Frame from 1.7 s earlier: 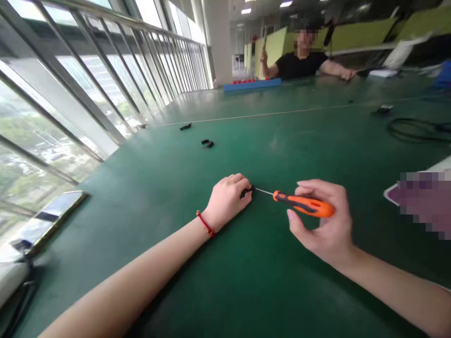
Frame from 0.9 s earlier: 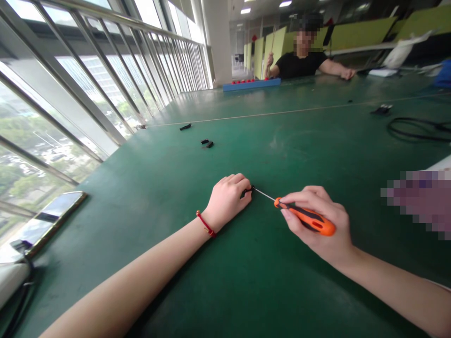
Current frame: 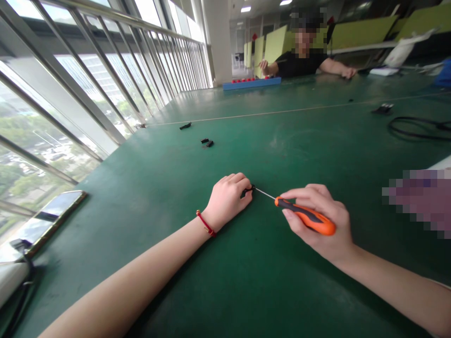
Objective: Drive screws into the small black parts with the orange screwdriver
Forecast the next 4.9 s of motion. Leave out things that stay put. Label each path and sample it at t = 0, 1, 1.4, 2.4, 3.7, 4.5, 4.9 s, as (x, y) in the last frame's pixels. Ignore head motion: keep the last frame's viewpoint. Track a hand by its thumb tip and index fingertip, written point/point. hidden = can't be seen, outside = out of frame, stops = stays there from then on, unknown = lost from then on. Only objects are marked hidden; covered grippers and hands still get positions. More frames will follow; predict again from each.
orange and black screwdriver: (303, 214) (300, 205) (296, 201) (292, 209) (286, 206) stops
small black plastic part: (247, 191) (247, 184) (246, 181) (250, 184) (247, 183) stops
left hand: (249, 191)/(249, 192) (249, 185)/(250, 185) (247, 182)/(248, 181) (261, 213)/(260, 208) (246, 187)/(247, 182) stops
right hand: (284, 212)/(285, 199) (288, 202)/(282, 203) (286, 200)/(281, 200) (272, 210)/(270, 204) (272, 208)/(268, 207) stops

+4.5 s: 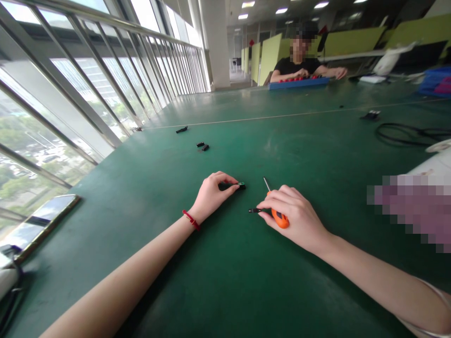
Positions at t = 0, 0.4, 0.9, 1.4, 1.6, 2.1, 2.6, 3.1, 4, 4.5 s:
small black plastic part: (240, 186) (240, 186) (242, 187) (245, 187) (241, 189) (170, 190) (94, 211) stops
small dark screw: (253, 211) (253, 211) (254, 209) (252, 200) hidden hidden hidden hidden hidden hidden
left hand: (238, 185)/(237, 185) (238, 188)/(238, 186) (253, 202)/(249, 195) (248, 203)/(247, 203) (241, 195)/(240, 194) (171, 195)/(168, 194) (93, 218)/(88, 217) stops

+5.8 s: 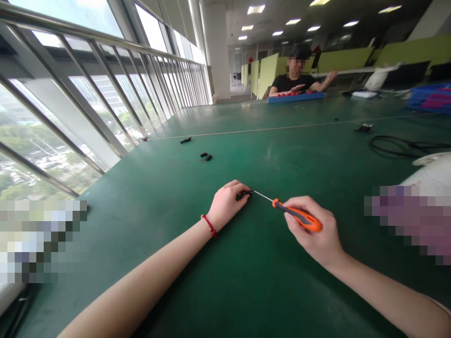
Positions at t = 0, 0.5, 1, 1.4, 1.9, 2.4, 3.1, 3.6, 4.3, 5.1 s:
orange and black screwdriver: (295, 213) (294, 216) (293, 215) (295, 209) (264, 159) (266, 163) stops
right hand: (287, 214)/(286, 211) (286, 218)/(285, 214) (286, 217)/(284, 213) (287, 212)/(292, 199) (257, 155)/(261, 147) (258, 152)/(264, 156) (260, 157)/(259, 152) (259, 152)/(264, 158) (265, 154)/(261, 151) (258, 157)/(262, 157)

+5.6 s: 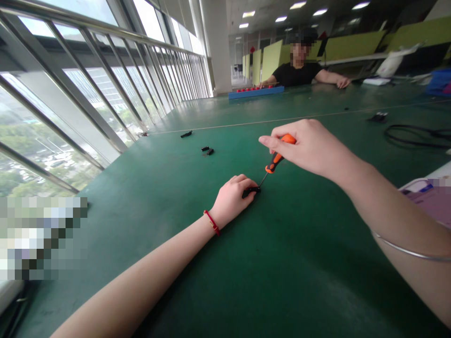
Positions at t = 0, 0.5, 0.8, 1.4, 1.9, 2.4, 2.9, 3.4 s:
right hand: (265, 143)/(272, 151) (264, 151)/(270, 150) (264, 149)/(269, 150) (264, 147)/(270, 151) (263, 155)/(262, 146) (266, 149)/(266, 143) (262, 153)/(259, 137) (258, 150)/(243, 118)

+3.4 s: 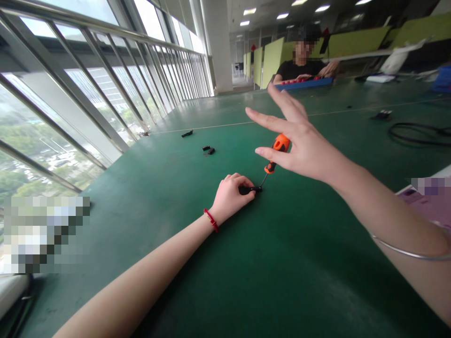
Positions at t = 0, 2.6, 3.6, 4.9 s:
orange and black screwdriver: (274, 158) (277, 192) (277, 192) (279, 200)
left hand: (252, 192)/(253, 191) (313, 215)/(315, 221) (252, 153)/(267, 152) (260, 196)/(252, 191)
right hand: (260, 149)/(245, 117) (253, 210)/(233, 200) unknown

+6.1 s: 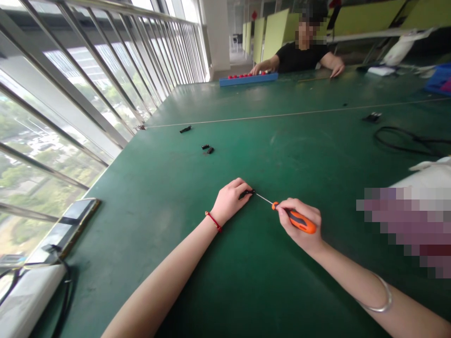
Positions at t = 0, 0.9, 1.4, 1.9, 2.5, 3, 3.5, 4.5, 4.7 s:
orange and black screwdriver: (291, 216) (291, 208) (290, 210) (290, 203) (289, 202) (288, 209) (286, 212) (288, 211) (289, 205)
right hand: (281, 210)/(279, 214) (281, 206)/(288, 195) (278, 211)/(279, 202) (280, 211)/(288, 194) (280, 211)/(287, 194) (277, 211)/(279, 201) (277, 212)/(282, 196) (279, 212)/(275, 205) (282, 204)/(276, 201)

